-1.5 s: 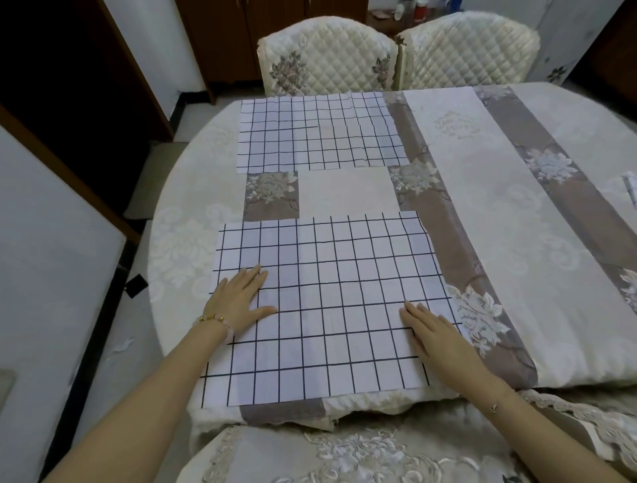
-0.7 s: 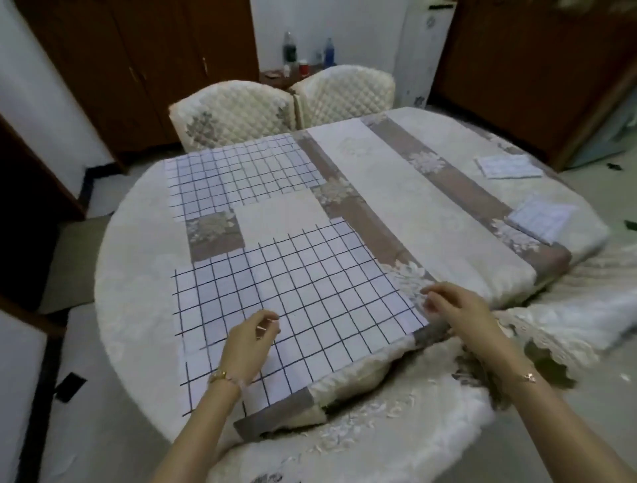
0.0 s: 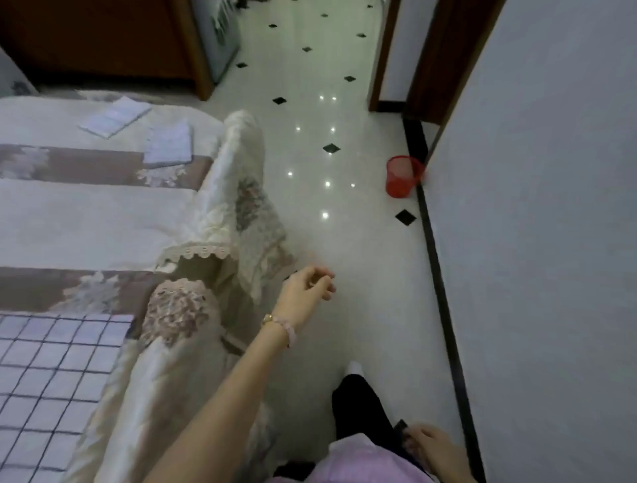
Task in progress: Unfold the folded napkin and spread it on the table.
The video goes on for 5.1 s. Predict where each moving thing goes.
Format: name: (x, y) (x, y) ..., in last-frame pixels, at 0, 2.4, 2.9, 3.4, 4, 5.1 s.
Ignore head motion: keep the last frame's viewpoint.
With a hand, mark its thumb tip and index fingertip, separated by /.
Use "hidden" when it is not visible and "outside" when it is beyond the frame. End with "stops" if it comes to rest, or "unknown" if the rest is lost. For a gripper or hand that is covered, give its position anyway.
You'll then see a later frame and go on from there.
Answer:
white grid-patterned napkin: (115, 116) (115, 116) (115, 116) (115, 116) (118, 126) (117, 86)
left hand: (324, 280)/(332, 279) (223, 134)/(224, 128) (174, 111)/(173, 104) (163, 101)/(161, 112) (164, 100)/(173, 121) (124, 64)/(127, 62)
right hand: (411, 437)/(405, 448) (249, 89)/(251, 84) (154, 86)/(159, 88) (100, 85)/(98, 93) (140, 104)/(137, 106) (76, 57)/(68, 65)

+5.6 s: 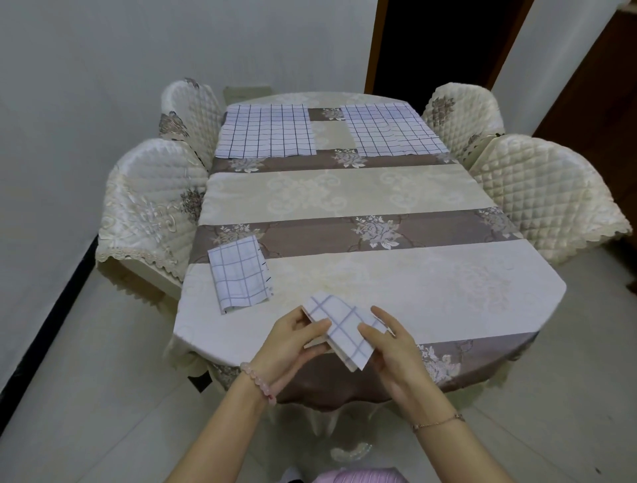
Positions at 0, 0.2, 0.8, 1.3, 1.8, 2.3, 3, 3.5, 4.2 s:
white grid-patterned napkin: (343, 329) (337, 322) (329, 312) (333, 326) (333, 347) (328, 347) (344, 325) (329, 335) (369, 353)
left hand: (329, 318)/(333, 305) (322, 309)/(323, 297) (330, 302)/(332, 285) (288, 291)/(292, 289) (326, 349)/(327, 323) (347, 375)/(340, 345) (277, 286)/(288, 288) (250, 266)/(244, 281) (285, 384)/(287, 376)
right hand: (358, 324)/(368, 306) (361, 320)/(365, 307) (323, 315)/(333, 283) (380, 298)/(389, 313) (383, 310)/(385, 328) (377, 366)/(374, 376) (417, 318)/(412, 325) (417, 281)/(413, 284) (427, 289)/(429, 288)

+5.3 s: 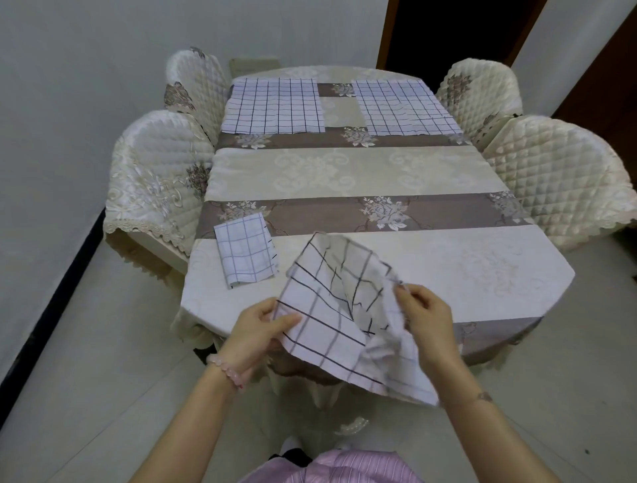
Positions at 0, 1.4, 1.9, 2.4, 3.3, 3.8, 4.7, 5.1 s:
white grid-patterned napkin: (348, 317) (345, 315) (371, 334) (501, 406) outside outside (632, 64) (536, 112)
left hand: (299, 318)/(299, 309) (261, 306)/(262, 313) (261, 286)/(266, 296) (396, 299)/(394, 315) outside outside (627, 53)/outside (549, 144)/(557, 138)
right hand: (395, 288)/(390, 292) (437, 321)/(440, 332) (513, 349)/(504, 349) outside outside outside (614, 37)/(616, 36) (498, 67)/(496, 71)

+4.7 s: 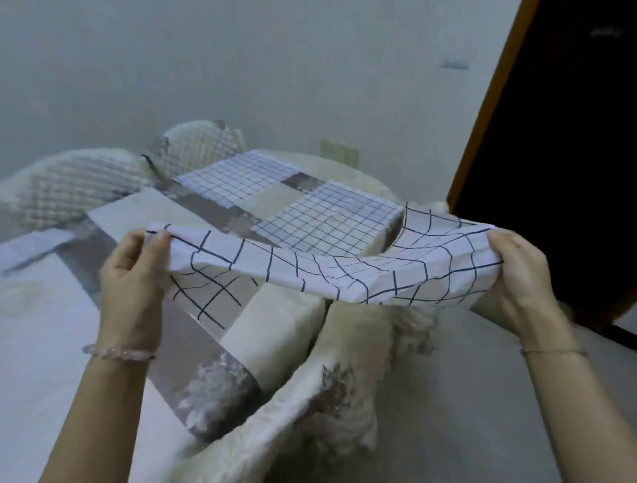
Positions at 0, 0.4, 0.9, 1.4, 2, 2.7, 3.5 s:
white grid-patterned napkin: (333, 274) (227, 270) (212, 312) (219, 317) (213, 316) stops
left hand: (168, 230)/(180, 243) (57, 291)/(67, 290) (83, 366)/(90, 368) (105, 372)/(88, 376) (175, 356)/(145, 370) (172, 350)/(135, 337) (249, 343)/(240, 337)
right hand: (487, 236)/(477, 234) (323, 209)/(319, 212) (272, 242)/(272, 249) (269, 252)/(272, 258) (272, 281)/(263, 274) (288, 313)/(273, 308) (258, 270)/(248, 263)

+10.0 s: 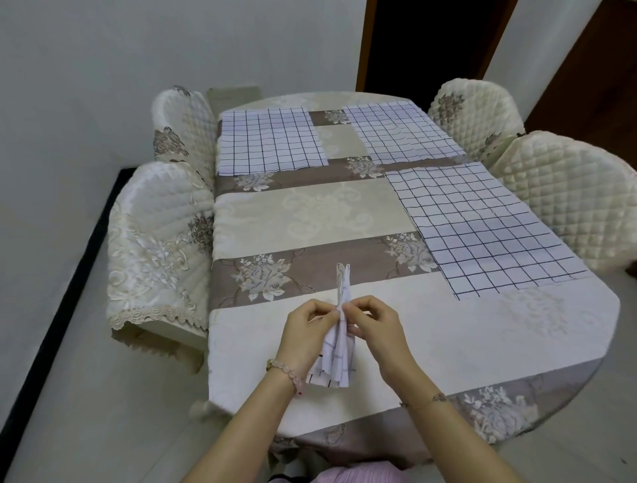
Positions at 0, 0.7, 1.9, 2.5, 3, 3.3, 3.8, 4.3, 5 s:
white grid-patterned napkin: (336, 329) (333, 335) (347, 349) (357, 369) (366, 378) (380, 369) (387, 365) (362, 364) (339, 302)
left hand: (336, 310)/(340, 314) (279, 322)/(275, 303) (282, 306)/(280, 313) (270, 313)/(268, 313) (277, 373)/(274, 373) (305, 346)/(292, 353) (324, 348)/(327, 326) (274, 330)/(276, 330) (228, 236)/(229, 235)
right hand: (345, 305)/(342, 311) (391, 329)/(389, 337) (421, 327)/(408, 331) (432, 304)/(428, 305) (439, 315)/(448, 301) (313, 372)/(321, 335) (324, 351)/(324, 337) (380, 317)/(375, 323) (469, 229)/(464, 235)

